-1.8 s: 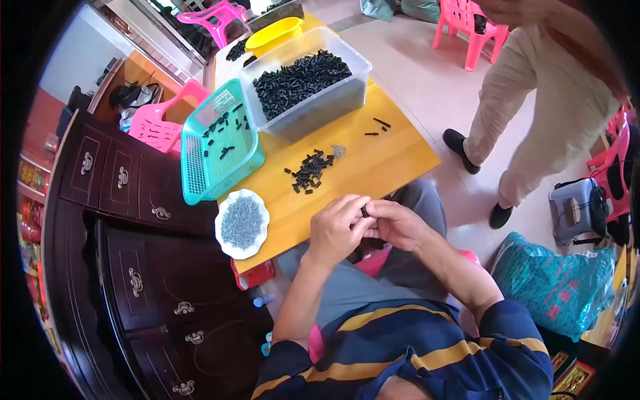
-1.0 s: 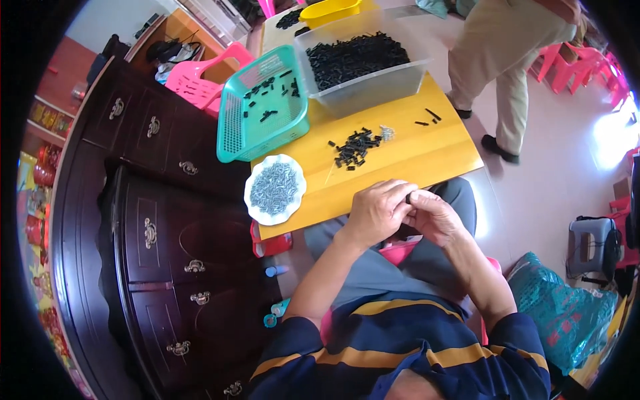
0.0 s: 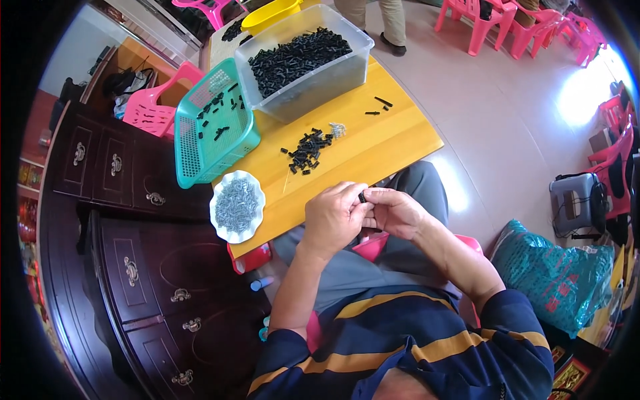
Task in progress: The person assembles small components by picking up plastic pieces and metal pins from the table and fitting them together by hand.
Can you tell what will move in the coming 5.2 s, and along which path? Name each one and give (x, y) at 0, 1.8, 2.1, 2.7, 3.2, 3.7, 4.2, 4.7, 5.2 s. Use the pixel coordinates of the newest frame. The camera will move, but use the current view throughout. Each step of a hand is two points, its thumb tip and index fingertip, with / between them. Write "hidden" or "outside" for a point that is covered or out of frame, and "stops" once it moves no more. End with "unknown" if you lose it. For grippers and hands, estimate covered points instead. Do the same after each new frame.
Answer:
small black plastic assembly: (362, 198) (349, 213) hidden hidden hidden hidden hidden hidden hidden
left hand: (367, 205)/(365, 188) (357, 222)/(351, 205) (338, 219)/(336, 213) (244, 200)/(246, 200) (206, 141)/(208, 142) (211, 142)/(214, 137) (268, 155)/(268, 156) (286, 163)/(287, 162) (313, 154)/(312, 149)
right hand: (370, 190)/(357, 194) (354, 204)/(344, 211) (344, 211)/(338, 222) (342, 218)/(338, 226) (349, 210)/(344, 218) (354, 206)/(349, 212) (355, 208)/(348, 213) (338, 210)/(333, 217) (350, 210)/(344, 218)

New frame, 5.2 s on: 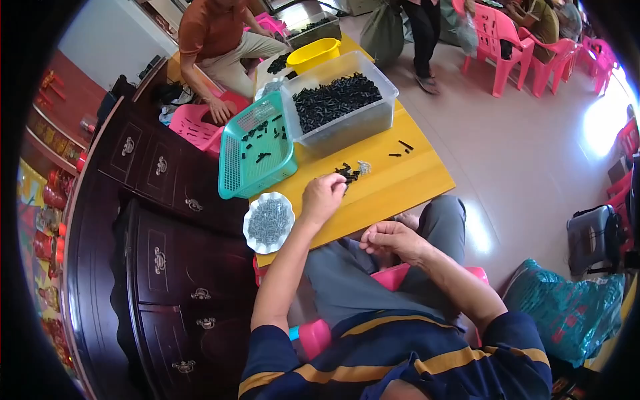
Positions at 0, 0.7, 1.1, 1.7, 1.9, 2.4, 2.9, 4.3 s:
short black plastic sleeve: hidden hidden hidden hidden hidden hidden (354, 194) (386, 224)
left hand: (344, 184)/(344, 180) (373, 182)/(370, 170) (376, 198)/(372, 187) (380, 224)/(377, 223) (379, 224)/(376, 224) (378, 225)/(374, 227) (377, 227)/(373, 228) (382, 224)/(382, 219)
right hand: (370, 234)/(364, 240) (373, 231)/(367, 238) (376, 229)/(370, 235) (380, 203)/(378, 203) (367, 191)/(366, 187) (356, 192)/(351, 187) (357, 194)/(356, 191) (389, 222)/(385, 222)

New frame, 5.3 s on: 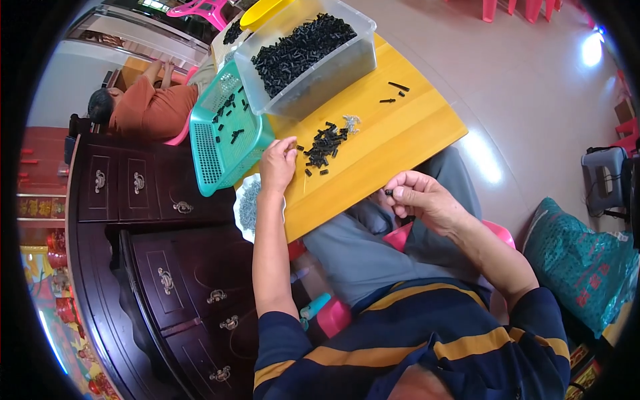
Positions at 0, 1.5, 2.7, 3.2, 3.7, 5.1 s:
left hand: (294, 151)/(294, 141) (330, 161)/(327, 154) (332, 147)/(328, 149) (333, 146)/(329, 147) (326, 143)/(321, 146) (347, 134)/(345, 128)

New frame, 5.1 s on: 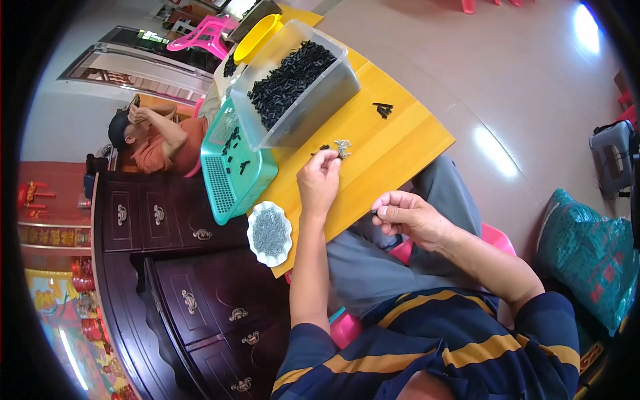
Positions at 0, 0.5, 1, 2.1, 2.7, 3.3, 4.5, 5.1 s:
small black plastic insert: hidden hidden hidden (356, 201) (370, 215) stops
left hand: (339, 159)/(337, 153) (338, 166)/(337, 161) (332, 166)/(330, 161) (352, 202)/(354, 197) (366, 215)/(366, 208) (364, 222)/(359, 210) (366, 219)/(358, 213) (368, 219)/(359, 215)

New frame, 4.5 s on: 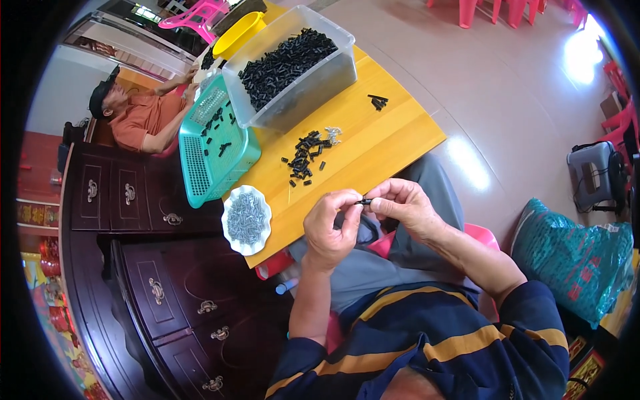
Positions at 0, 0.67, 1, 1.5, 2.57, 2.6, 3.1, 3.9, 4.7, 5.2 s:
small black plastic insert: (359, 202) (361, 203) (361, 202) (376, 210) (374, 209) (374, 209) (368, 210) hidden hidden hidden
left hand: (358, 205)/(352, 198) (359, 205)/(353, 199) (362, 206)/(350, 188) (378, 214)/(370, 190) (381, 214)/(373, 191) (381, 213)/(372, 191) (373, 208)/(367, 195) (375, 207)/(370, 192) (288, 195)/(287, 186) (280, 171)/(271, 158)
right hand: (374, 202)/(369, 198) (374, 209)/(372, 201) (377, 205)/(371, 196) (378, 197)/(366, 188) (378, 196)/(364, 205) (379, 196)/(365, 204) (380, 198)/(366, 204) (380, 195)/(366, 205) (363, 230)/(352, 224) (364, 230)/(355, 226)

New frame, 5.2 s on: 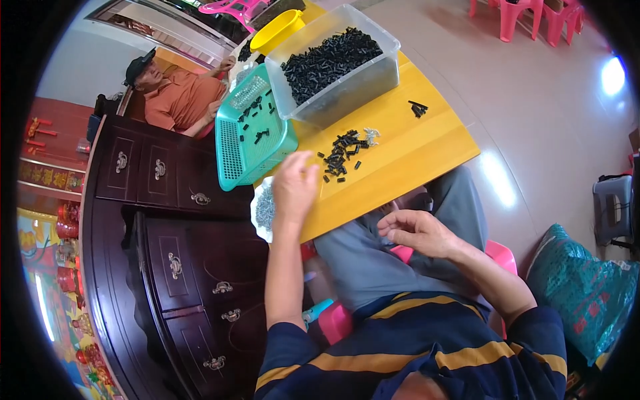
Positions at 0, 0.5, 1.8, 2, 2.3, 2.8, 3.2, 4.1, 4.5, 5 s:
short black plastic sleeve: hidden hidden hidden (408, 192) (406, 194) (407, 197) (405, 205) hidden hidden hidden
left hand: (314, 167)/(306, 153) (361, 153)/(360, 147) (381, 165)/(382, 158) (371, 152)/(369, 147) (372, 148)/(369, 144) (372, 147)/(368, 145) (395, 192)/(395, 191) (396, 202)/(393, 202) (389, 197)/(385, 202) (418, 245)/(409, 243)
right hand: (389, 234)/(381, 228) (386, 235)/(378, 230) (416, 182)/(402, 190) (416, 180)/(401, 192) (414, 183)/(401, 193) (413, 186)/(402, 195) (410, 192)/(401, 200) (406, 199)/(404, 210) (403, 205)/(405, 209) (390, 151)/(395, 149)

